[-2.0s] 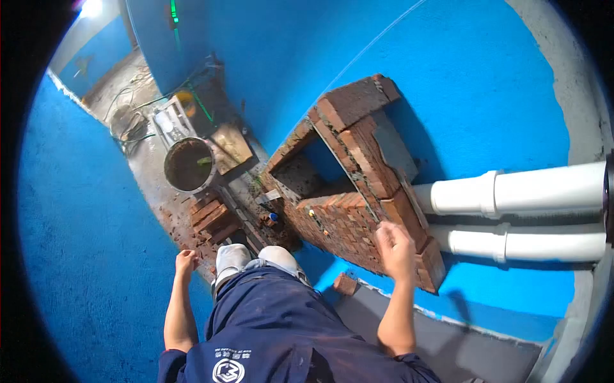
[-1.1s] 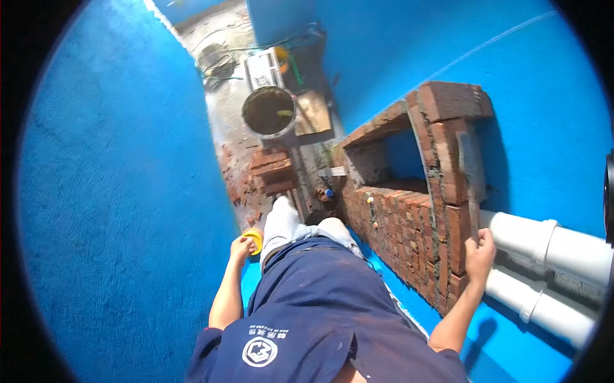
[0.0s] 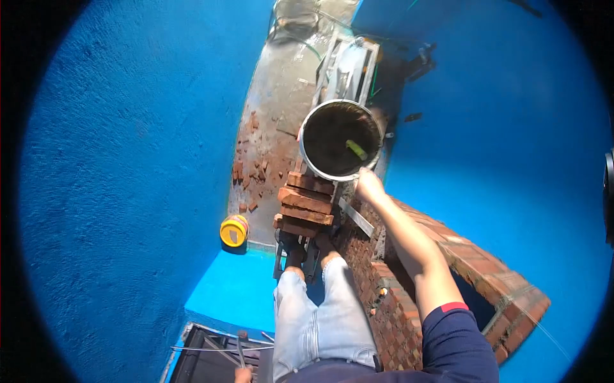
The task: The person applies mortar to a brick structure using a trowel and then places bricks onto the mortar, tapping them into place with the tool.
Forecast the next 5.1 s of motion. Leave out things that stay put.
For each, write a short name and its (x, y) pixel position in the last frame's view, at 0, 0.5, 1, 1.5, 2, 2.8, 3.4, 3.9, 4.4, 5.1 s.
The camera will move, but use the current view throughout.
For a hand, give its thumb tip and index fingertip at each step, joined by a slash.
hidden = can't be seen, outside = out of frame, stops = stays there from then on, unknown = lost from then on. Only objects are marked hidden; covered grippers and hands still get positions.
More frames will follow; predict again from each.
flat steel brick cleaver: (240, 352) (263, 318) (256, 190) (288, 118) stops
trowel with yellow-green handle: (351, 146) (345, 145) (357, 130) (363, 148) (337, 137) hidden hidden (345, 161) (332, 135) (341, 126)
left hand: (252, 365)/(246, 361) (276, 344)/(274, 345) (280, 210)/(276, 217) (298, 122)/(294, 135) (292, 124)/(291, 135) stops
right hand: (355, 180)/(360, 173) (339, 138)/(341, 148) (363, 131)/(363, 130) (374, 161)/(379, 160) (341, 154)/(340, 149) (342, 142)/(344, 138) (365, 138)/(367, 136) (353, 172)/(360, 172) (335, 133)/(340, 135) (342, 114)/(347, 116)

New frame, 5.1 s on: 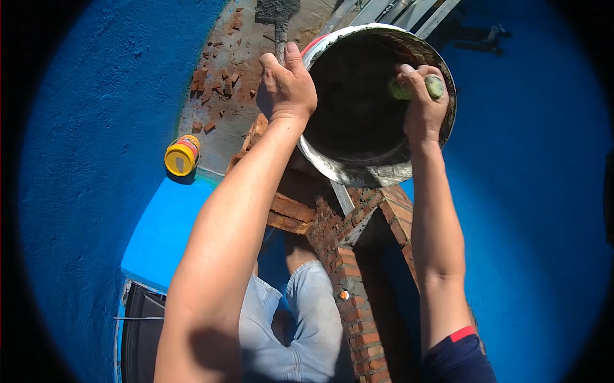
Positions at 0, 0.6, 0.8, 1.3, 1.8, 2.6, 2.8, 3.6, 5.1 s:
trowel with yellow-green handle: (395, 89) (395, 125) (413, 97) (387, 143) (383, 96) (364, 76) (355, 120) hidden (392, 104)
right hand: (409, 68)/(413, 75) (413, 108)/(420, 111) (428, 78)/(433, 87) (410, 138)/(414, 144) (388, 85)/(391, 88) (359, 68)/(359, 74) (343, 122)/(351, 126) (381, 58)/(383, 61) (389, 119)/(389, 118)

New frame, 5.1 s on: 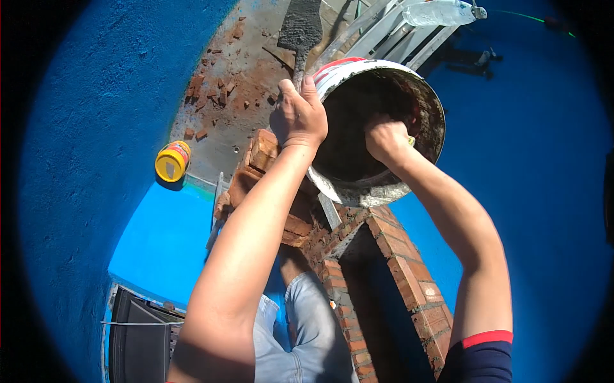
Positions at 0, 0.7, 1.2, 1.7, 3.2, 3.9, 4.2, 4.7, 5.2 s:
trowel with yellow-green handle: (384, 129) (358, 160) (383, 123) hidden (410, 145) (336, 139) (361, 136) (419, 129) (369, 161)
right hand: (380, 143)/(380, 142) (359, 177)/(363, 179) (384, 129)/(393, 135) (382, 142)/(382, 140) (411, 142)/(415, 143) (335, 129)/(331, 141) (365, 126)/(361, 144) (426, 145)/(427, 146) (376, 186)/(375, 185)

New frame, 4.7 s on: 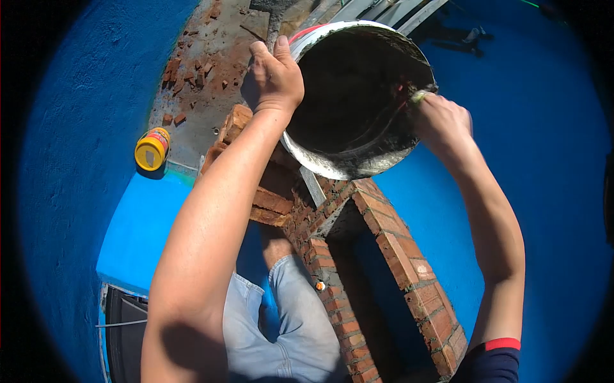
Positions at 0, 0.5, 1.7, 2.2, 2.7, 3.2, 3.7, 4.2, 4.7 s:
flat steel brick cleaver: (274, 15) (284, 16) (282, 16) (283, 10) (176, 176) (143, 251) (160, 259) (218, 263) (176, 236)
trowel with yellow-green handle: (414, 98) (359, 132) (338, 133) (360, 111) (391, 159) (379, 374) outside outside outside
left hand: (288, 36)/(272, 50) (290, 38)/(275, 52) (289, 38)/(275, 53) (289, 33)/(276, 46) (168, 214)/(179, 219) (144, 264)/(146, 270) (159, 266)/(158, 276) (210, 266)/(190, 276) (165, 242)/(143, 251)
right hand: (422, 115)/(423, 116) (366, 158)/(365, 157) (331, 143)/(346, 151) (359, 131)/(374, 138) (365, 225)/(364, 228) outside outside outside outside

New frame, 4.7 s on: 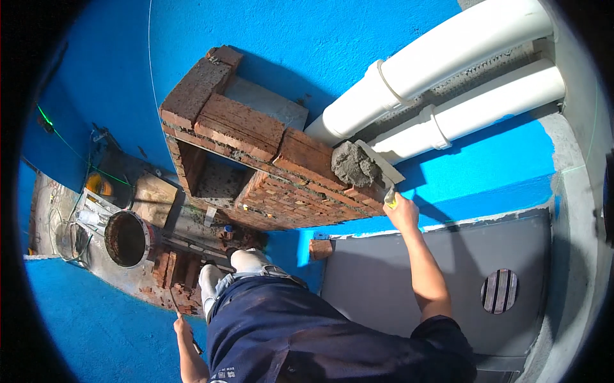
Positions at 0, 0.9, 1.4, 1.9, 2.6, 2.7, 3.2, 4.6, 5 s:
flat steel brick cleaver: (176, 304) (174, 298) (166, 304) (162, 297) stops
trowel with yellow-green handle: (378, 170) (363, 165) (377, 182) (367, 190) (385, 183) (371, 183) (392, 204) (399, 208) (413, 217)
left hand: (177, 309)/(187, 321) (180, 306)/(179, 308) (169, 305)/(176, 321) (163, 296)/(169, 312) (164, 301)/(168, 316) (164, 299)/(168, 314) (167, 301)/(169, 315) (165, 292)/(166, 308) (165, 294)/(166, 310)
right hand: (389, 206)/(397, 203) (374, 199)/(383, 194) (395, 203)/(384, 212) (386, 209)/(373, 217) (402, 206)/(390, 213) (385, 207)/(383, 215) (403, 218)/(405, 229) (406, 220)/(410, 227) (416, 229)/(420, 231)

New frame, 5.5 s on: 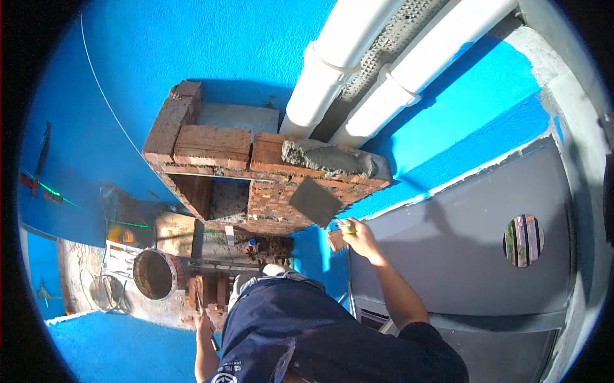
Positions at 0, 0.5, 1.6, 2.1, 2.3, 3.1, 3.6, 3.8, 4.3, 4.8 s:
flat steel brick cleaver: (201, 304) (214, 322) (229, 332) (305, 349) (326, 338) (330, 311) (316, 333) (300, 339) (236, 342) (231, 323)
trowel with yellow-green handle: (321, 206) (347, 193) (267, 214) (169, 259) (157, 261) (168, 269) (157, 276) (151, 270) (180, 238) (275, 132)
left hand: (204, 306)/(209, 321) (217, 322)/(223, 336) (234, 335)/(247, 343) (310, 346)/(323, 348) (333, 334)/(344, 334) (340, 315)/(346, 310) (325, 330)/(329, 328) (305, 339)/(313, 336) (242, 342)/(251, 345) (238, 326)/(244, 331)
right hand: (345, 232)/(347, 223) (368, 217)/(367, 208) (302, 222)/(306, 225) (175, 256)/(179, 247) (162, 255)/(164, 252) (165, 267)/(166, 258) (156, 263)/(161, 259) (157, 259)/(163, 257) (205, 232)/(214, 240) (299, 151)/(315, 152)

